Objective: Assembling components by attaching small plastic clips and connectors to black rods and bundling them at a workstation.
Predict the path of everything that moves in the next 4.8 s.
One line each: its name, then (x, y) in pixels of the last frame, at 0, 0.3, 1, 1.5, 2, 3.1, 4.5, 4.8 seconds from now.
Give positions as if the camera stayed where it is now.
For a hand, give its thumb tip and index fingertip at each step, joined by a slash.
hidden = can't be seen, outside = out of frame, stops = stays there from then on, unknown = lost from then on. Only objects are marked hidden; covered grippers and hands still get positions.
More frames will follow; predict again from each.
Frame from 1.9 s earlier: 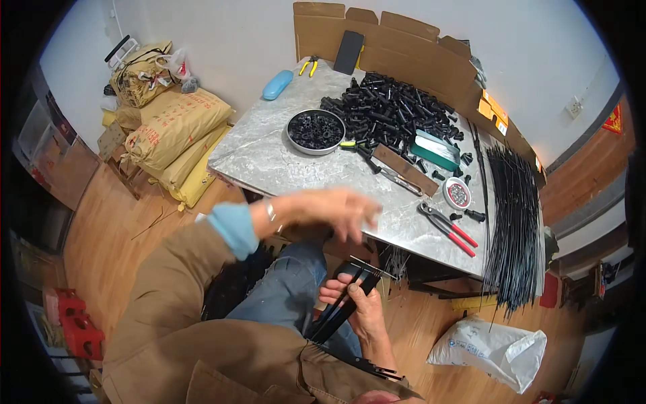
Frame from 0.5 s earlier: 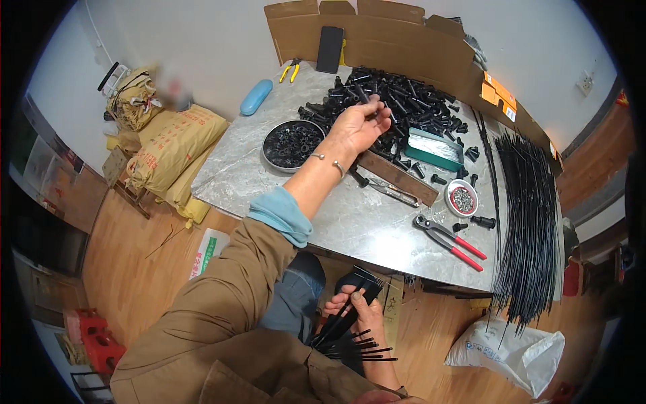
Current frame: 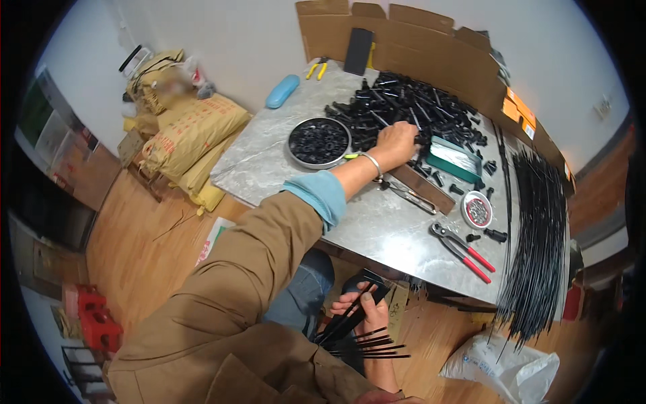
bundle of black rods threaded with wire: (350, 315) (344, 321) (324, 329) stops
black plastic tubular connector: (417, 139) (391, 202) (324, 261) (327, 261) (327, 262) (332, 257) stops
left hand: (419, 146)/(413, 136) (406, 214)/(400, 213) (347, 267)/(358, 263) (351, 270)/(362, 266) (354, 272)/(362, 264) (355, 267)/(359, 260) stops
right hand: (366, 292)/(357, 286) (364, 292)/(361, 290) (343, 301)/(333, 299) (347, 304)/(335, 300) stops

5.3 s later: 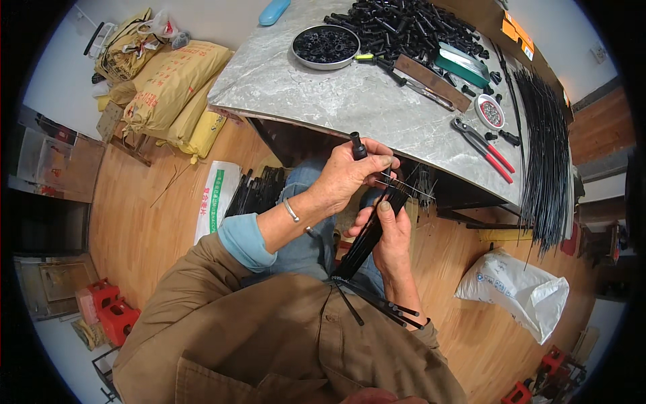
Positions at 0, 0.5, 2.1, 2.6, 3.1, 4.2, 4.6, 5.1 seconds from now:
bundle of black rods threaded with wire: (367, 236) (366, 236) (364, 227) (363, 232) (361, 235) (355, 233) stops
black plastic tubular connector: (359, 150) (359, 149) (340, 176) (343, 180) (334, 152) (376, 149) (377, 151) (376, 156)
left hand: (387, 159)/(389, 155) (389, 160)/(390, 159) (371, 188)/(372, 177) (374, 192)/(377, 182) (357, 141)/(370, 159) (386, 153)/(391, 151) (382, 152)/(393, 146) (379, 150)/(389, 154)

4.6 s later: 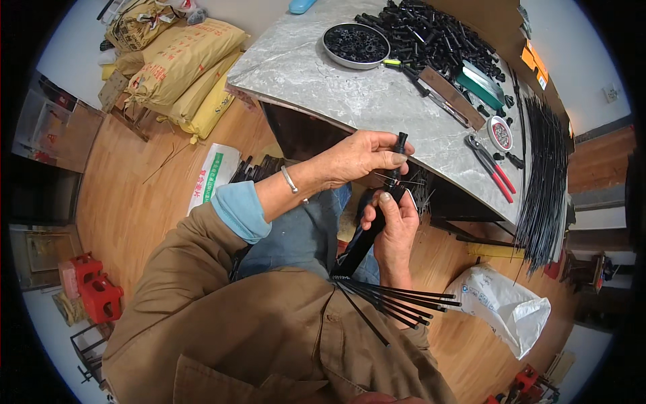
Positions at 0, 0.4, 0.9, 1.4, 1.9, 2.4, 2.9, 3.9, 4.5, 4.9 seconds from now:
bundle of black rods threaded with wire: (367, 232) (367, 234) (370, 233) (370, 229) (370, 231) (372, 235) (372, 234) (375, 238) (374, 218) (375, 220)
black plastic tubular connector: (398, 157) (397, 161) (398, 160) (395, 161) (400, 167) (403, 171) (402, 166) (403, 171) (415, 153) (413, 156)
left hand: (405, 158)/(412, 153) (403, 155)/(408, 160) (395, 177)/(396, 170) (387, 190)/(392, 174) (388, 196)/(397, 181) (388, 193)/(401, 180) (385, 188)/(397, 175) (391, 197)/(404, 178) (410, 177)/(405, 161) (408, 179)/(404, 165)
right hand: (386, 193)/(382, 192) (387, 193)/(383, 191) (385, 193)/(381, 187) (381, 197)/(376, 193) (390, 204)/(372, 196) (385, 206)/(374, 204) (381, 206)/(381, 213) (392, 205)/(382, 190) (398, 180)/(401, 164) (398, 186)/(406, 176)

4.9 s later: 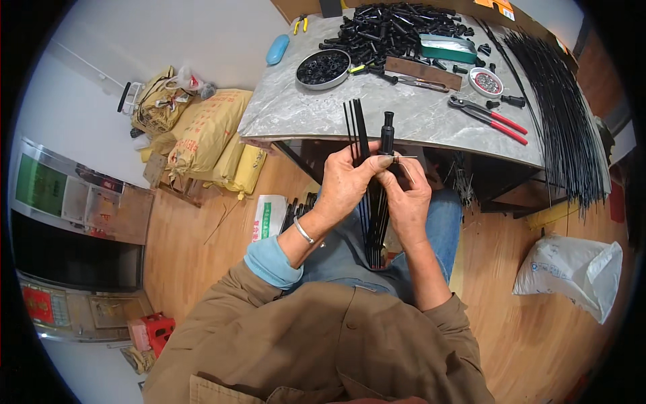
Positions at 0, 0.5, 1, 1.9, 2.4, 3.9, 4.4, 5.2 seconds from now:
right hand: (385, 167)/(391, 156) (385, 176)/(387, 184) (376, 179)/(384, 187) (385, 179)/(391, 190) (383, 179)/(399, 195) (380, 178)/(387, 190) stops

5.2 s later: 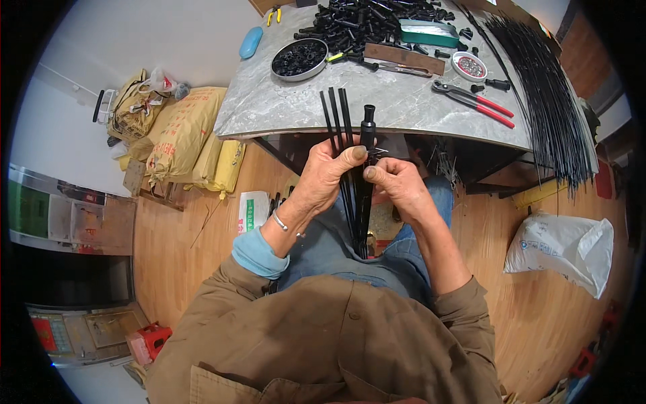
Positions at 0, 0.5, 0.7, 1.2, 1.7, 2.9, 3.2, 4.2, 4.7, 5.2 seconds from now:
bundle of black rods threaded with wire: (358, 198) (357, 198) (358, 200) (363, 195) (362, 192) (361, 187) (355, 184) (345, 189) (346, 189) (350, 188)
black plastic tubular connector: (367, 131) (367, 137) (371, 141) (377, 133) (374, 127) (370, 127) (364, 122) (348, 126) stops
left hand: (362, 150)/(366, 139) (359, 155)/(368, 145) (356, 155)/(371, 150) (369, 147)/(386, 154) (365, 138)/(384, 151) (361, 139)/(380, 152) (356, 134)/(375, 147) (346, 139)/(358, 146) (343, 140)/(359, 147) (349, 138)/(365, 154)
right hand: (363, 170)/(373, 180) (364, 176)/(376, 180) (364, 182)/(367, 168) (367, 172)/(372, 152) (364, 163)/(372, 147) (389, 149)/(385, 160) (381, 160)/(381, 154) (359, 157)/(360, 173) (358, 163)/(365, 170) (372, 157)/(373, 167)

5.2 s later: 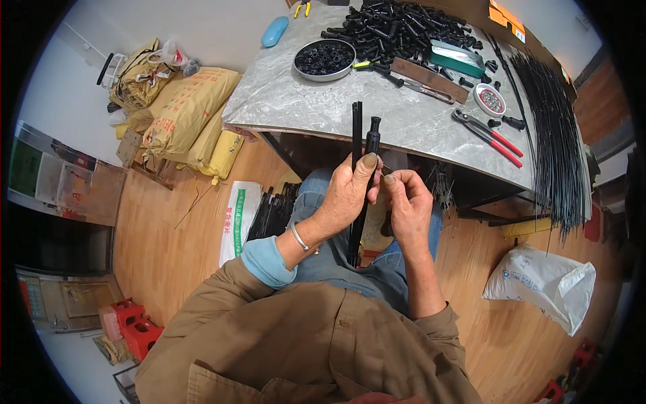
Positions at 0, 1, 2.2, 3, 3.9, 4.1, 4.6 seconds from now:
bundle of black rods threaded with wire: (360, 203) (354, 203) (374, 204) (367, 205) (363, 206) (370, 209) (367, 209)
black plastic tubular connector: (372, 140) (366, 141) (393, 143) (388, 149) (384, 148) (395, 153) (392, 153)
red-handled pincers: (488, 134) (483, 131) (426, 203) (412, 237) (423, 217) (421, 242) (426, 238)
left hand: (371, 154)/(380, 170) (363, 158)/(376, 168) (389, 159)/(399, 170) (380, 165)/(391, 183) (377, 165)/(388, 183) (385, 171)/(392, 189) (383, 167)/(394, 186)
right hand: (387, 176)/(386, 185) (487, 144)/(498, 143) (439, 216)/(449, 205) (435, 243)/(415, 252) (433, 243)/(427, 240) (433, 264)/(424, 268) (432, 267)/(429, 267)

